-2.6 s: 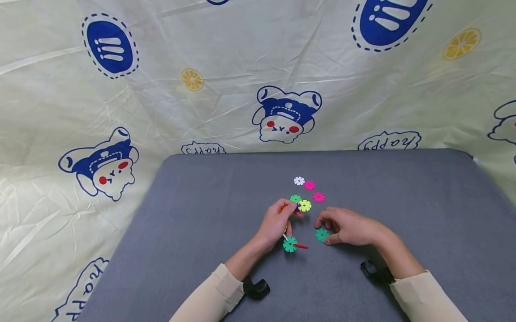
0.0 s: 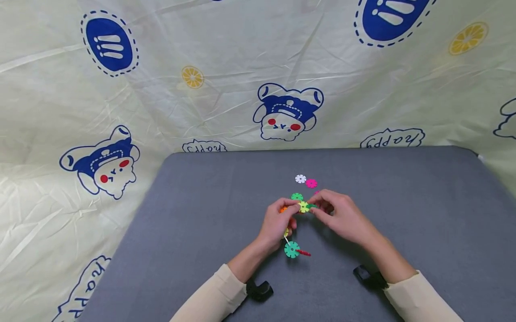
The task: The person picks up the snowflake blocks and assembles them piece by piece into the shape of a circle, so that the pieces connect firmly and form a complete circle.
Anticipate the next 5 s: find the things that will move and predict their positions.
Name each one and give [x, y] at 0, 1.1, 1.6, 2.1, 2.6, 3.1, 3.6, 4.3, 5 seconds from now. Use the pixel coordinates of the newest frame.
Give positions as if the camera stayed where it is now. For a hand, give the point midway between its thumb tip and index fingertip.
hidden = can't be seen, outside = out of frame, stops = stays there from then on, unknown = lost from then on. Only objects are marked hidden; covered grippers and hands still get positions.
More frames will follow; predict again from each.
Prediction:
white snowflake block: [363, 233] [363, 233] [357, 222] [339, 210] [325, 211] [321, 212] [319, 212] [317, 214] [315, 210]
right hand: [318, 208] [353, 219] [360, 223] [346, 207] [330, 207] [325, 207] [324, 208] [322, 208] [332, 194]

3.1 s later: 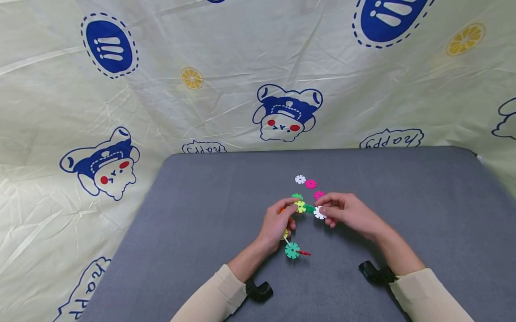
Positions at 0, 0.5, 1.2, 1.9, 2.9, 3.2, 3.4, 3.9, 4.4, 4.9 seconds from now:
teal snowflake block: [310, 209] [310, 209] [308, 210] [305, 207] [302, 207] stops
white snowflake block: [320, 212] [318, 213] [316, 214] [315, 211] [310, 207] [308, 205] stops
pink snowflake block: [319, 195] [319, 195] [319, 195] [319, 195] [325, 211] [323, 211] [321, 211] [320, 208] [317, 208] [315, 206]
right hand: [325, 207] [323, 208] [322, 208] [331, 194] [331, 208] [329, 211] [328, 211] [325, 209] [322, 210] [321, 209]

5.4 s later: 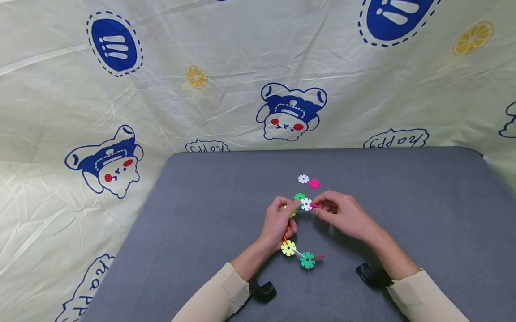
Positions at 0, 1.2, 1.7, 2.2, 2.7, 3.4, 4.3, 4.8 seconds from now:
teal snowflake block: [298, 207] [290, 204] [290, 204] [289, 204] [289, 204] [289, 203] [290, 204] [286, 202]
white snowflake block: [306, 204] [296, 199] [296, 200] [296, 199] [295, 199] [295, 198] [297, 199] [292, 197]
pink snowflake block: [316, 206] [306, 201] [306, 202] [305, 202] [305, 202] [306, 201] [307, 203] [302, 199]
pink snowflake block: [314, 183] [314, 183] [314, 192] [317, 195] [319, 199] [317, 206] [314, 207] [311, 202]
left hand: [305, 203] [299, 194] [300, 195] [299, 195] [299, 195] [299, 195] [300, 195] [295, 194]
right hand: [321, 207] [327, 181] [325, 192] [325, 191] [327, 195] [324, 202] [321, 202] [321, 199]

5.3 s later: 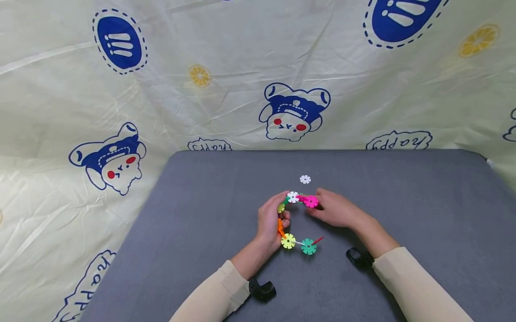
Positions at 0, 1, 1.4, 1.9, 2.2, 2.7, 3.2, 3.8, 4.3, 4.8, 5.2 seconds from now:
pink snowflake block: [302, 199] [302, 198] [302, 197] [302, 197] [304, 199] [306, 201] [308, 202] [309, 204] [310, 207] [308, 203] [307, 202]
pink snowflake block: [311, 201] [312, 200] [311, 199] [311, 200] [312, 203] [314, 204] [316, 206] [317, 209] [318, 212] [317, 208] [316, 206]
green snowflake block: [307, 202] [316, 216] [320, 211] [321, 207] [322, 210] [321, 212] stops
right hand: [319, 211] [324, 218] [323, 210] [323, 201] [321, 205] [323, 208] [326, 208] [325, 213] [328, 214] [324, 210] [321, 212]

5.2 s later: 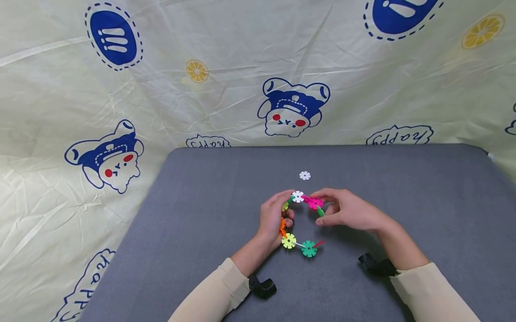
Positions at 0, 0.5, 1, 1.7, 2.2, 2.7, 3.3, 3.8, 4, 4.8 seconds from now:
multicolored snowflake block chain: [293, 222] [293, 222] [293, 220] [299, 229] [299, 224] [300, 222] [301, 222] stops
teal snowflake block: [290, 200] [290, 201] [291, 199] [292, 211] hidden hidden hidden hidden hidden hidden
white snowflake block: [298, 196] [298, 197] [297, 193] [296, 205] [287, 201] [284, 202] [282, 201] [282, 200] [282, 201] hidden
pink snowflake block: [306, 199] [306, 199] [306, 194] [304, 202] [297, 200] [295, 200] hidden hidden hidden hidden
pink snowflake block: [315, 203] [315, 205] [316, 198] [314, 202] [304, 193] stops
green snowflake block: [321, 212] [319, 212] [319, 203] [319, 204] [314, 193] stops
white snowflake block: [305, 175] [305, 175] [305, 175] [305, 175] [305, 175] [304, 181] [320, 197] [322, 199] [322, 198] [322, 202]
right hand: [321, 209] [320, 208] [319, 200] [320, 201] [320, 183] [315, 184] [324, 197] [327, 196] stops

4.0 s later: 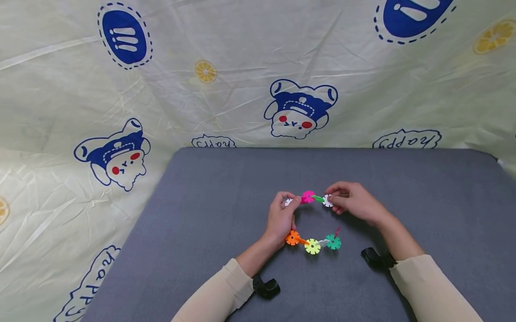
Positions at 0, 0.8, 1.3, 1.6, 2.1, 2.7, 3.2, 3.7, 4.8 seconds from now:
right hand: [333, 197] [334, 201] [333, 202] [333, 202] [333, 204] [334, 213] [330, 206] stops

